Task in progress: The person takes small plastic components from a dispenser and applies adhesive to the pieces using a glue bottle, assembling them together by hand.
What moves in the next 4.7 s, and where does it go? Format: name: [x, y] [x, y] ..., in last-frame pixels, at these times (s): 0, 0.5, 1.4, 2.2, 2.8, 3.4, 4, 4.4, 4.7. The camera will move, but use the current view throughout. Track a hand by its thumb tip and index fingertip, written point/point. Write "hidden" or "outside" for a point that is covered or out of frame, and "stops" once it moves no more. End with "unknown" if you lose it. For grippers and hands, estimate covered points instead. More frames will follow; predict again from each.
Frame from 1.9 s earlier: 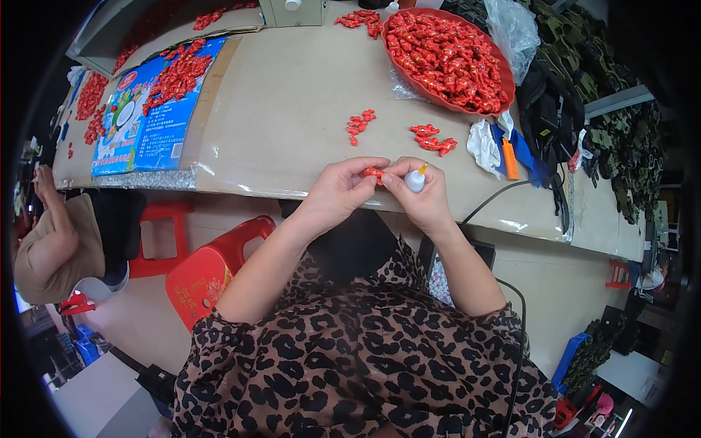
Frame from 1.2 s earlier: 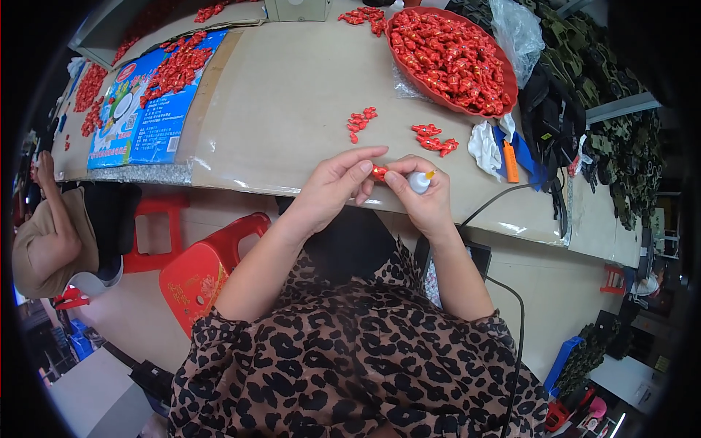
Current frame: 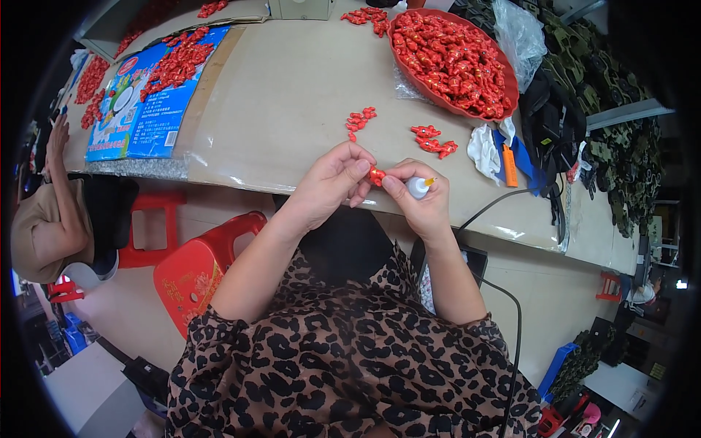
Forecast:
white glue bottle with yellow nozzle: [418, 187] [419, 186] [419, 187] [415, 183] [412, 181] [414, 173] [446, 179] [446, 166] [438, 166]
red and gold plastic toy limb: [376, 176] [372, 170] [378, 176] [371, 173] [368, 173] [369, 167] [374, 160] [427, 144] [411, 135]
left hand: [367, 161]/[373, 167] [370, 175]/[371, 160] [367, 166]/[381, 161] [371, 182]/[378, 165] [372, 183]/[380, 165] [373, 175]/[382, 158] [377, 172]/[383, 158] [411, 156]/[412, 143] [335, 95]/[339, 87]
right hand: [385, 182]/[389, 180] [388, 180]/[391, 173] [389, 180]/[391, 175] [386, 182]/[387, 177] [383, 184]/[388, 183] [386, 174]/[389, 173] [426, 166]/[425, 159] [440, 169]/[449, 151] [436, 169]/[441, 149]

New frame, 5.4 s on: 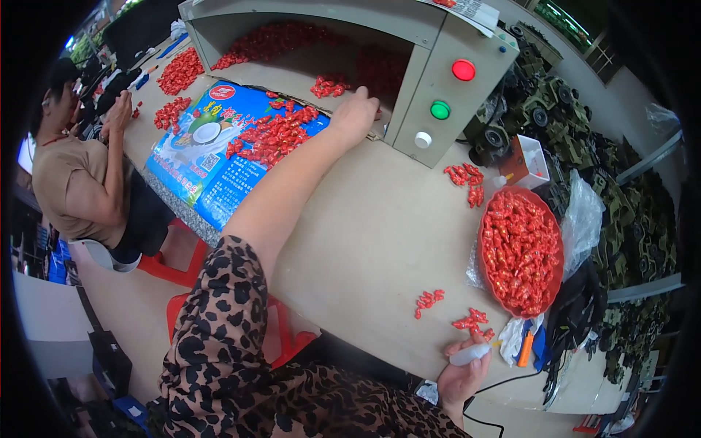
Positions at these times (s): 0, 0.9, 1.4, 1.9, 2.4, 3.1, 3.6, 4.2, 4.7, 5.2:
left hand: [375, 113]/[370, 110] [415, 340]/[419, 322] [414, 338]/[415, 322] unknown
right hand: [476, 360]/[481, 336] [490, 345]/[485, 331] [456, 358]/[470, 345] [453, 358]/[467, 346] [454, 359]/[468, 347] [453, 358]/[467, 346] [454, 360]/[468, 348] [453, 359]/[466, 348] [454, 359]/[466, 348] [473, 352]/[474, 339]

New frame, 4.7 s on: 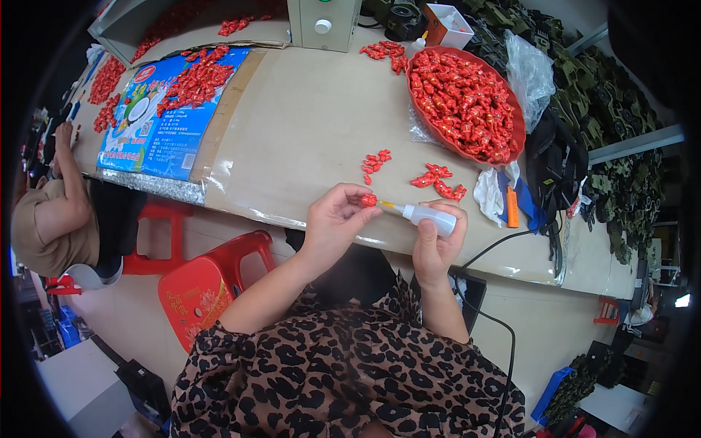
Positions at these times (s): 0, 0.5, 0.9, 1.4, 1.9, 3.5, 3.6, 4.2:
white glue bottle with yellow nozzle: [429, 219] [436, 210] [429, 204] [424, 206] stops
left hand: [376, 212]/[371, 197] [373, 209]/[367, 189] [350, 187]/[365, 196] [352, 187]/[364, 201] [351, 185]/[361, 201] [358, 198]/[363, 189] stops
right hand: [426, 222]/[438, 209] [446, 210]/[443, 198] [444, 202]/[438, 191] [428, 204]/[431, 191] [425, 207]/[429, 195] [430, 211]/[433, 200] [429, 211]/[432, 200] [437, 208]/[436, 198]

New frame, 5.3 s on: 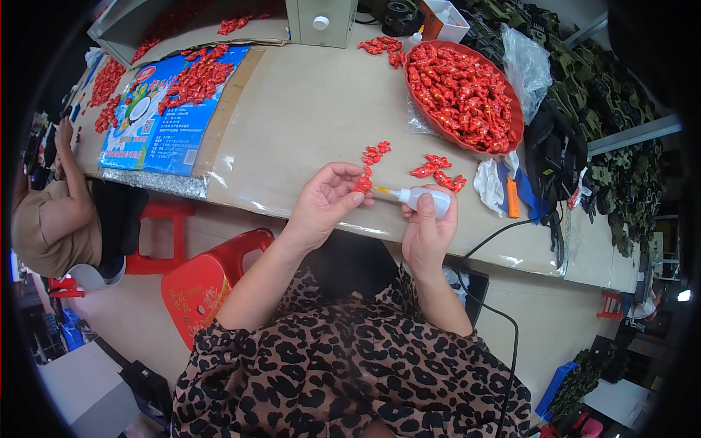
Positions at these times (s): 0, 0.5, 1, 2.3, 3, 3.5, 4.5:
white glue bottle with yellow nozzle: [424, 199] [414, 190] [387, 166] [429, 211] [425, 210] [425, 209] [418, 215]
red and gold plastic toy limb: [363, 185] [345, 175] [347, 185] [384, 204] [382, 201] [381, 200] [377, 202]
small red plastic part: [367, 170] [367, 170] [370, 162] [393, 209] hidden hidden hidden
left hand: [362, 195]/[362, 174] [337, 181]/[344, 170] [332, 184]/[345, 179] [372, 192]/[387, 199] [372, 191]/[390, 195] [379, 203]/[393, 190] [379, 208]/[391, 199]
right hand: [430, 197]/[431, 189] [411, 188]/[415, 172] [372, 170]/[392, 170] [404, 207]/[406, 207] [399, 205]/[398, 204] [399, 204]/[396, 201] [391, 209]/[390, 207]

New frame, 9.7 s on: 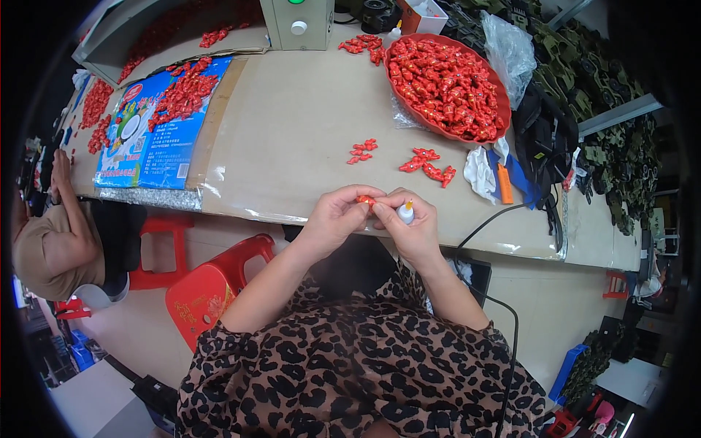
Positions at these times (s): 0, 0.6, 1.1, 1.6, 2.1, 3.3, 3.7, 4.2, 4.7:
white glue bottle with yellow nozzle: [405, 211] [408, 207] [411, 211] [410, 226] [408, 228] [411, 211] [420, 209] [417, 215] [418, 215]
red and gold plastic toy limb: [366, 201] [369, 199] [370, 200] [373, 216] [372, 217] [371, 204] stops
right hand: [379, 207]/[379, 207] [382, 202]/[381, 202] [384, 207]/[382, 206] [381, 223]/[383, 218] [382, 225]/[384, 219] [384, 206]/[383, 207] [393, 203]/[389, 201] [391, 209]/[389, 205] [392, 209]/[389, 204]

